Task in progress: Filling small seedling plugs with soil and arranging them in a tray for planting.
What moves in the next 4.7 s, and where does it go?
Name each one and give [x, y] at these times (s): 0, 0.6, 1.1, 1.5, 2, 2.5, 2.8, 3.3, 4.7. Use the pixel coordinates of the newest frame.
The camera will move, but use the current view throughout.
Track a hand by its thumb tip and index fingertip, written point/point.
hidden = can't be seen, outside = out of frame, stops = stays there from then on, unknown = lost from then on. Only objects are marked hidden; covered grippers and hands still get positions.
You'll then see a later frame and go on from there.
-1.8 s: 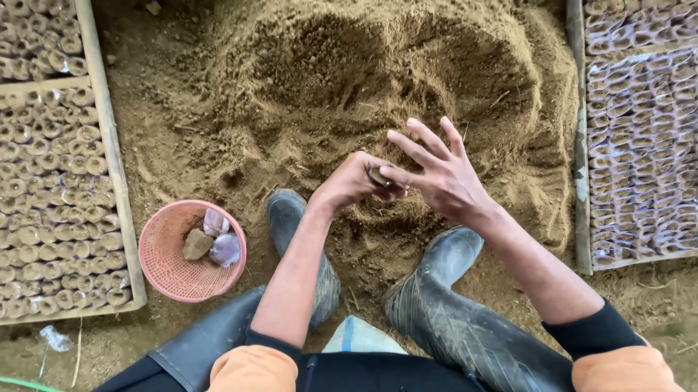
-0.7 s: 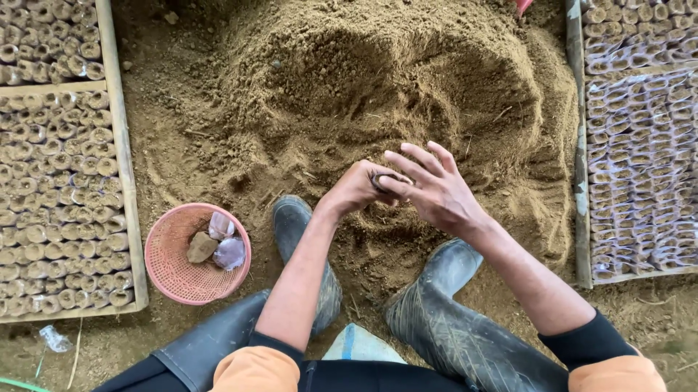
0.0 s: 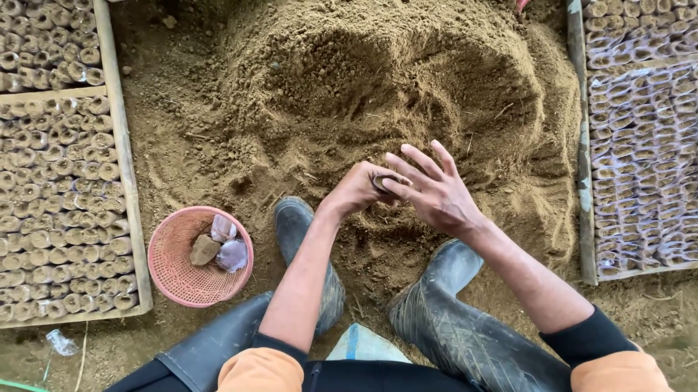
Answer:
soil-filled plastic seedling plug: [384, 184] [388, 185] [396, 191] [389, 204] [412, 219] [399, 180] [393, 177] [379, 173] [380, 170]
left hand: [395, 200]/[403, 184] [405, 205]/[410, 183] [404, 213]/[415, 184] [406, 223]/[401, 166] [375, 192]/[388, 195] [366, 164]/[399, 172] [364, 153]/[392, 168] [356, 153]/[384, 167] [359, 149]/[382, 163]
right hand: [424, 185]/[378, 180] [407, 193]/[393, 166] [396, 203]/[389, 175] [392, 213]/[383, 193] [409, 224]/[405, 205] [394, 190]/[392, 167] [391, 193]/[396, 154] [364, 198]/[375, 166] [364, 197]/[377, 167]

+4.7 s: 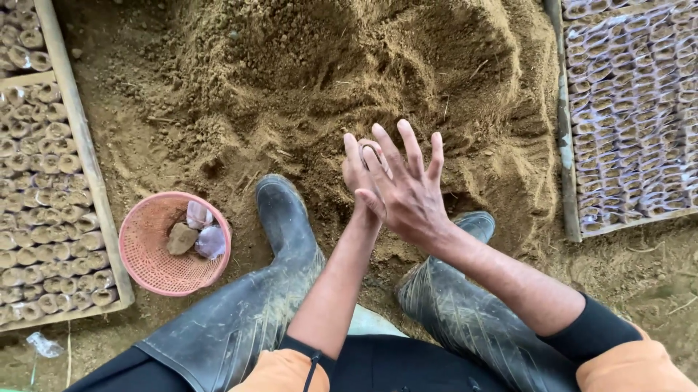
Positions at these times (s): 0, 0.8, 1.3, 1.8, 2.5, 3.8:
right hand: [357, 188]/[368, 154] [364, 194]/[376, 163] [367, 191]/[382, 164] [368, 184]/[382, 153] [399, 168]/[380, 159] [412, 168]/[381, 161]

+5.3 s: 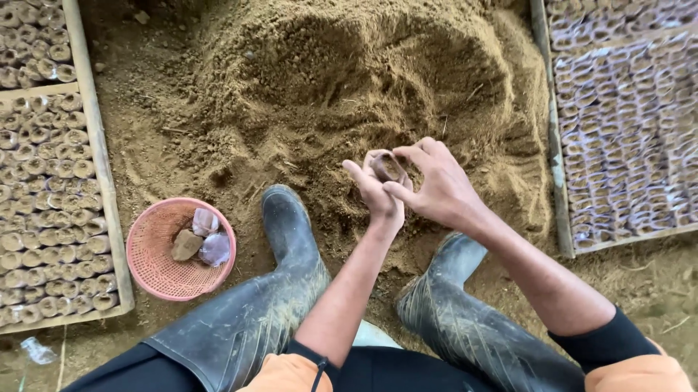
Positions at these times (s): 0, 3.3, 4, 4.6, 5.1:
soil-filled plastic seedling plug: [387, 169] outside hidden hidden hidden
right hand: [389, 187]/[397, 152] outside outside [444, 217]/[437, 201] [377, 247]/[373, 193]

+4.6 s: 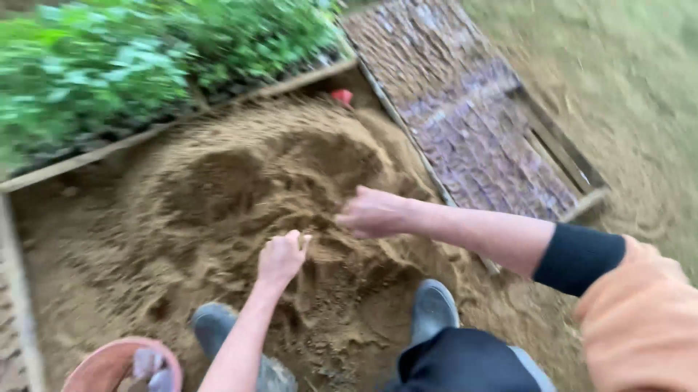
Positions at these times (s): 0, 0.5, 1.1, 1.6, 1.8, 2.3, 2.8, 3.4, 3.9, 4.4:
left hand: [307, 241]/[295, 247] [294, 219]/[294, 227] [275, 223]/[272, 220] [233, 223]/[264, 216] [231, 221]/[260, 220] [194, 208]/[203, 210] [186, 363]/[171, 359] [176, 356]/[178, 362] [156, 383]/[165, 375] [122, 371]/[123, 371]
right hand: [357, 233]/[345, 223] [319, 280]/[290, 234] [292, 244]/[282, 218] [300, 257]/[267, 228] [299, 254]/[263, 235] [281, 274]/[266, 239] [310, 218]/[294, 221] [317, 233]/[319, 215] [314, 211]/[318, 216] [313, 209]/[317, 213]

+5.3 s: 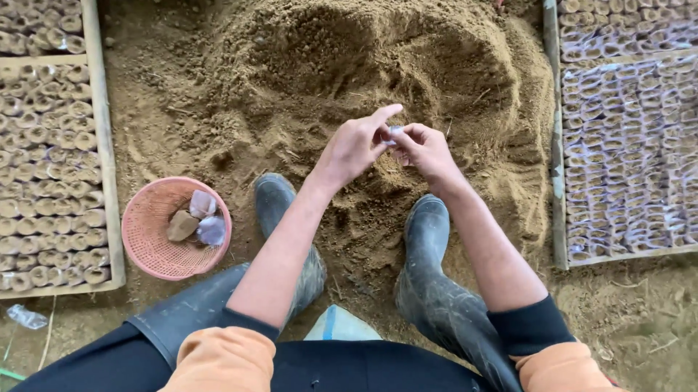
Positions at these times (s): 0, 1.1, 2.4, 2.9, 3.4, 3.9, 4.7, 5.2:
small clear plastic seedling sleeve: [395, 135] [380, 133] [372, 134] [372, 142] stops
left hand: [386, 144]/[398, 105] [320, 96]/[347, 100] [375, 138]/[372, 118] [373, 130]/[363, 112] [368, 127]/[364, 112] [371, 138]/[368, 113] [354, 114]/[357, 108] [362, 135]/[354, 109]
right hand: [394, 134]/[394, 139] [386, 126]/[387, 134] [383, 127]/[382, 128] [379, 132]/[379, 134] [385, 130]/[383, 134] [382, 134]/[382, 136] [381, 139]/[382, 141] [375, 137]/[376, 141]

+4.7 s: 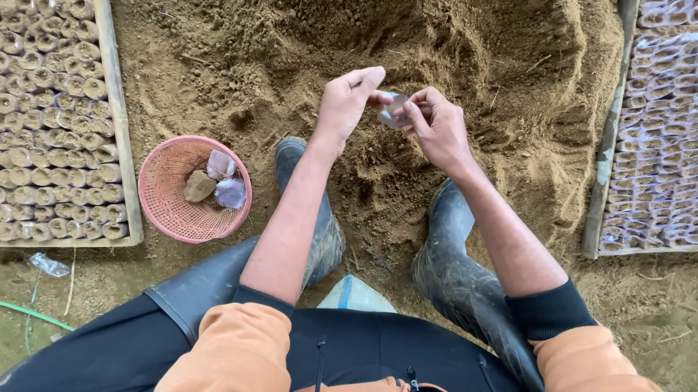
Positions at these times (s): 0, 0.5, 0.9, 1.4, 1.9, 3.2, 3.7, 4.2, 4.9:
small clear plastic seedling sleeve: [395, 109] [394, 108] [400, 100] [399, 98] [372, 75] [407, 134] [407, 134] [411, 144] [409, 139]
left hand: [381, 73]/[382, 65] [387, 98]/[379, 66] [388, 94]/[381, 61] [394, 88]/[384, 51] [360, 74]/[343, 30] [410, 146]/[411, 147] [405, 154]/[407, 150] [407, 152]/[417, 144] [408, 160]/[406, 156]
right hand: [408, 104]/[408, 106] [403, 102]/[403, 106] [396, 107]/[400, 93] [386, 137]/[388, 105] [378, 153]/[422, 108] [431, 154]/[401, 118] [423, 166]/[430, 117] [428, 151]/[409, 124] [445, 133]/[426, 105]

